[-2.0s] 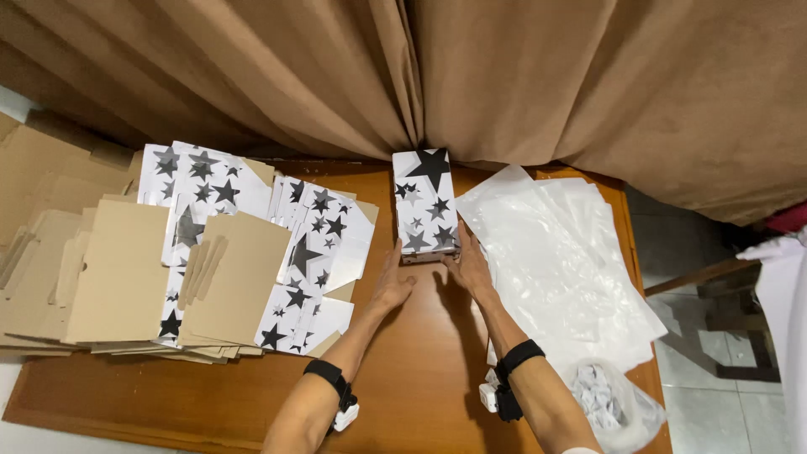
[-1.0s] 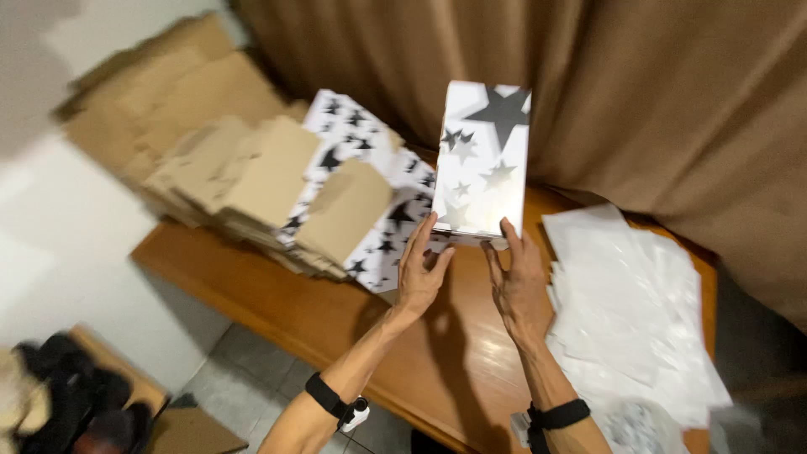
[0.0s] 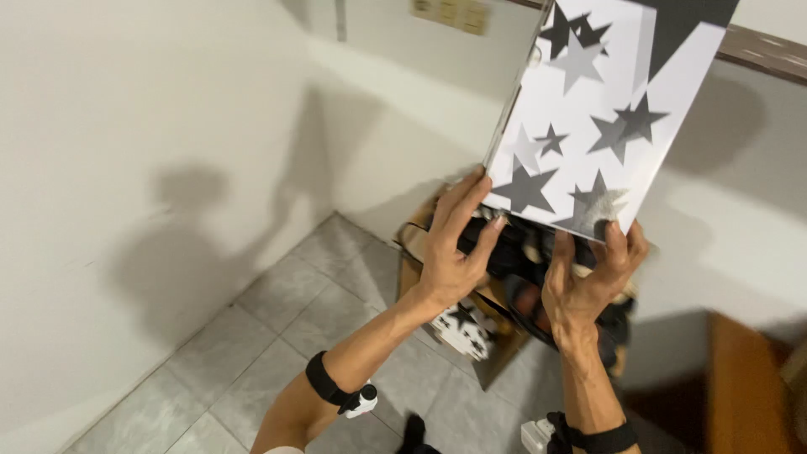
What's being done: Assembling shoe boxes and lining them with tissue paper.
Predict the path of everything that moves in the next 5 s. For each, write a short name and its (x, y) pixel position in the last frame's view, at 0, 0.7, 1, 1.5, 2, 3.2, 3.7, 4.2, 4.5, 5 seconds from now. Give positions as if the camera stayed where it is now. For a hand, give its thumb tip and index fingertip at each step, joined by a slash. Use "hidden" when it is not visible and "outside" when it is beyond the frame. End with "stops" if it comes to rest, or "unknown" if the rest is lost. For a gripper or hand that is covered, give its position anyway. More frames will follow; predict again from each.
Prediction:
star-patterned shoe box: (599, 113) outside outside outside outside hidden hidden hidden hidden hidden
left hand: (499, 223)/(489, 180) outside outside outside outside (484, 430)/(509, 415) outside unknown
right hand: (562, 229)/(615, 218) (382, 19)/outside outside outside outside (527, 450)/(555, 431) outside unknown

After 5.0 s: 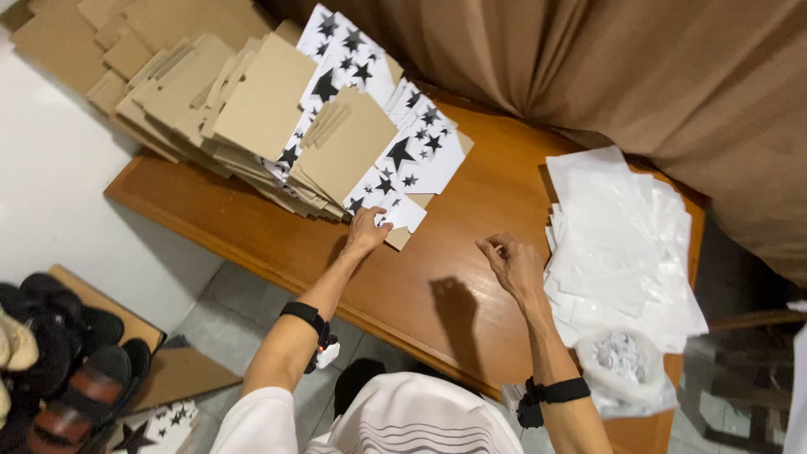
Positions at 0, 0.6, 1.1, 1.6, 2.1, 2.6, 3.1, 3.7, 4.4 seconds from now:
star-patterned folding shoe box: (385, 154) (392, 170) (395, 171) (394, 154) (441, 163) (451, 235) (442, 241) (448, 243) (449, 240)
left hand: (390, 228)/(384, 214) (389, 224)/(379, 183) (382, 223)/(385, 178) (377, 168)/(381, 168) (384, 127)/(390, 122) (389, 203)/(395, 210) (394, 201)/(389, 201) (386, 202)/(392, 204) (408, 238)/(406, 213)
right hand: (479, 243)/(488, 246) (508, 232)/(513, 235) (479, 222)/(485, 228) (467, 206)/(471, 210) (474, 222)/(472, 195) (446, 252)/(453, 236) (416, 262)/(420, 230) (469, 256)/(491, 227) (476, 248)/(489, 209)

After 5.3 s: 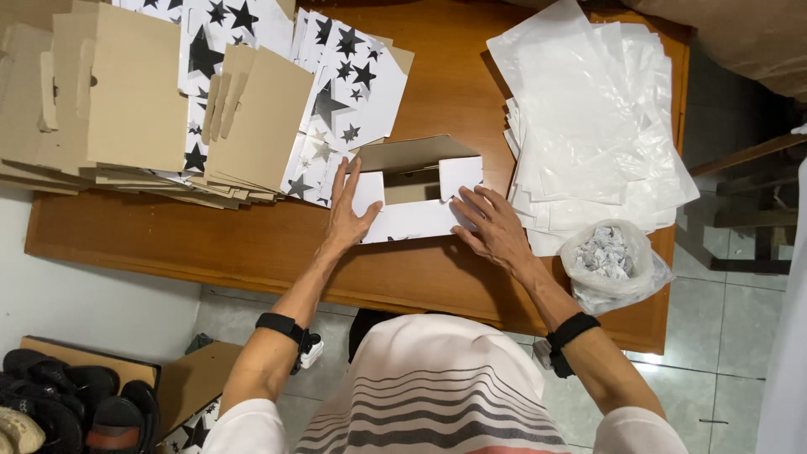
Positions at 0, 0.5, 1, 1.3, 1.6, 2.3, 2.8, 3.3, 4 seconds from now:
star-patterned folding shoe box: (414, 195) (412, 197) (413, 200) (421, 206) (416, 209) (417, 222) (450, 155) (431, 172) (426, 170)
white tissue paper sheet: (557, 101) (557, 101) (557, 101) (557, 101) (557, 101) (557, 101) (557, 101) (557, 101) (574, 103)
left hand: (380, 206)/(358, 159) (384, 208)/(360, 165) (378, 203)/(349, 167) (372, 209)/(375, 193) (382, 214)/(370, 186) (335, 185)/(338, 194) (381, 201)/(367, 141) (361, 193)/(355, 179) (359, 202)/(352, 185)
right hand: (456, 228)/(455, 199) (444, 229)/(450, 201) (443, 231)/(452, 202) (468, 190)/(481, 169) (442, 197)/(464, 156) (487, 169)/(489, 183) (547, 151)/(532, 153) (507, 191)/(510, 186) (550, 174)/(557, 152)

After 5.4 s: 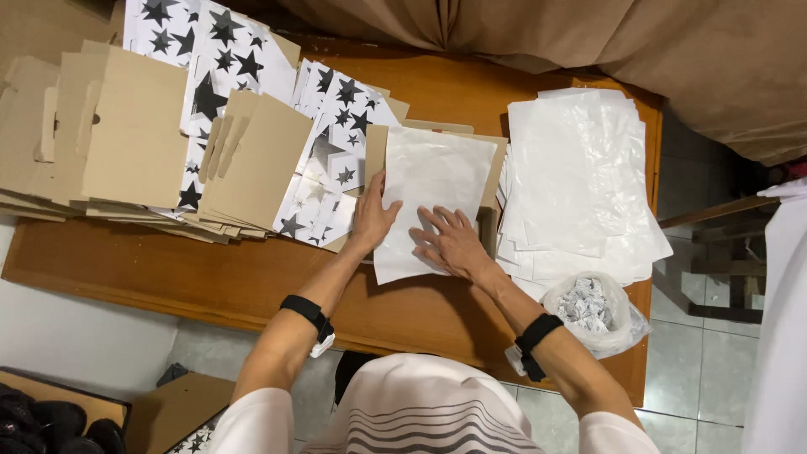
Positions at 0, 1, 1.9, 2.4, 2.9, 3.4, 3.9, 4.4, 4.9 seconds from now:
star-patterned folding shoe box: (429, 202) (430, 219) (429, 217) (431, 212) stops
white tissue paper sheet: (429, 202) (430, 210) (432, 213) (432, 207) (434, 206) (434, 207) (436, 219) (431, 238) (433, 244)
small white silica gel packet: (503, 294) (503, 294) (503, 294) (503, 294) (500, 277) (431, 234) (431, 234) hidden hidden
left hand: (400, 203)/(385, 171) (382, 193)/(386, 172) (395, 212)/(399, 199) (399, 210)/(402, 186) (394, 202)/(381, 168) (390, 198)/(379, 171) (396, 204)/(394, 197) (390, 234)/(398, 227) (388, 238)/(414, 213)
right hand: (418, 250)/(414, 232) (473, 201)/(481, 187) (487, 214)/(481, 204) (504, 289)/(502, 278) (505, 287)/(516, 283) (483, 182)/(495, 167) (484, 212)/(483, 206) (475, 245)/(464, 237) (482, 234)/(464, 216)

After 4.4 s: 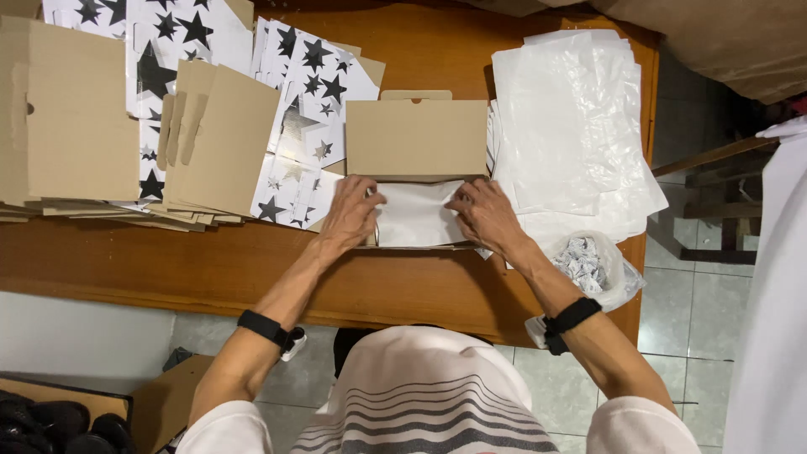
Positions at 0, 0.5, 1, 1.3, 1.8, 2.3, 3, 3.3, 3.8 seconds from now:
left hand: (375, 211)/(383, 203) (373, 215)/(398, 187) (384, 207)/(384, 204) (374, 214)/(396, 188) (366, 209)/(384, 193) (384, 217)/(397, 208) (336, 197)/(341, 181) (344, 216)/(349, 201) (344, 247)/(358, 216)
right hand: (463, 217)/(452, 209) (470, 204)/(450, 187) (474, 198)/(462, 196) (468, 201)/(462, 194) (469, 203)/(468, 194) (487, 213)/(458, 199) (474, 212)/(472, 191) (493, 212)/(488, 196) (482, 241)/(481, 216)

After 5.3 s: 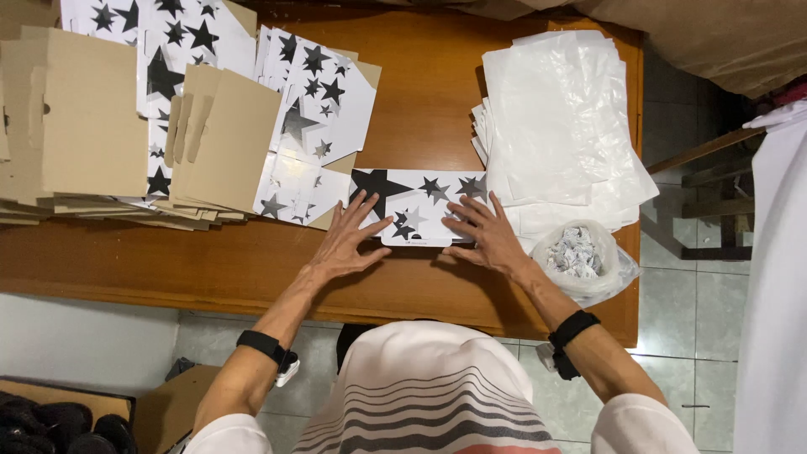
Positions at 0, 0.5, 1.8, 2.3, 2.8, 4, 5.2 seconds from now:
star-patterned folding shoe box: (419, 207) (421, 209) (421, 213) (422, 208) (425, 156) (442, 62) (426, 36)
star-patterned folding shoe box: (275, 136) (275, 136) (275, 136) (275, 136) (275, 136) (285, 140) (270, 97)
left hand: (389, 255)/(393, 222) (395, 248)/(403, 227) (407, 259)/(411, 248) (401, 245)/(406, 228) (322, 230)/(298, 203) (335, 204)/(313, 161) (263, 143)/(269, 147)
right hand: (446, 254)/(445, 223) (449, 248)/(442, 231) (437, 259)/(419, 248) (448, 257)/(430, 230) (412, 214)/(425, 184) (422, 143)/(427, 87) (346, 152)/(347, 148)

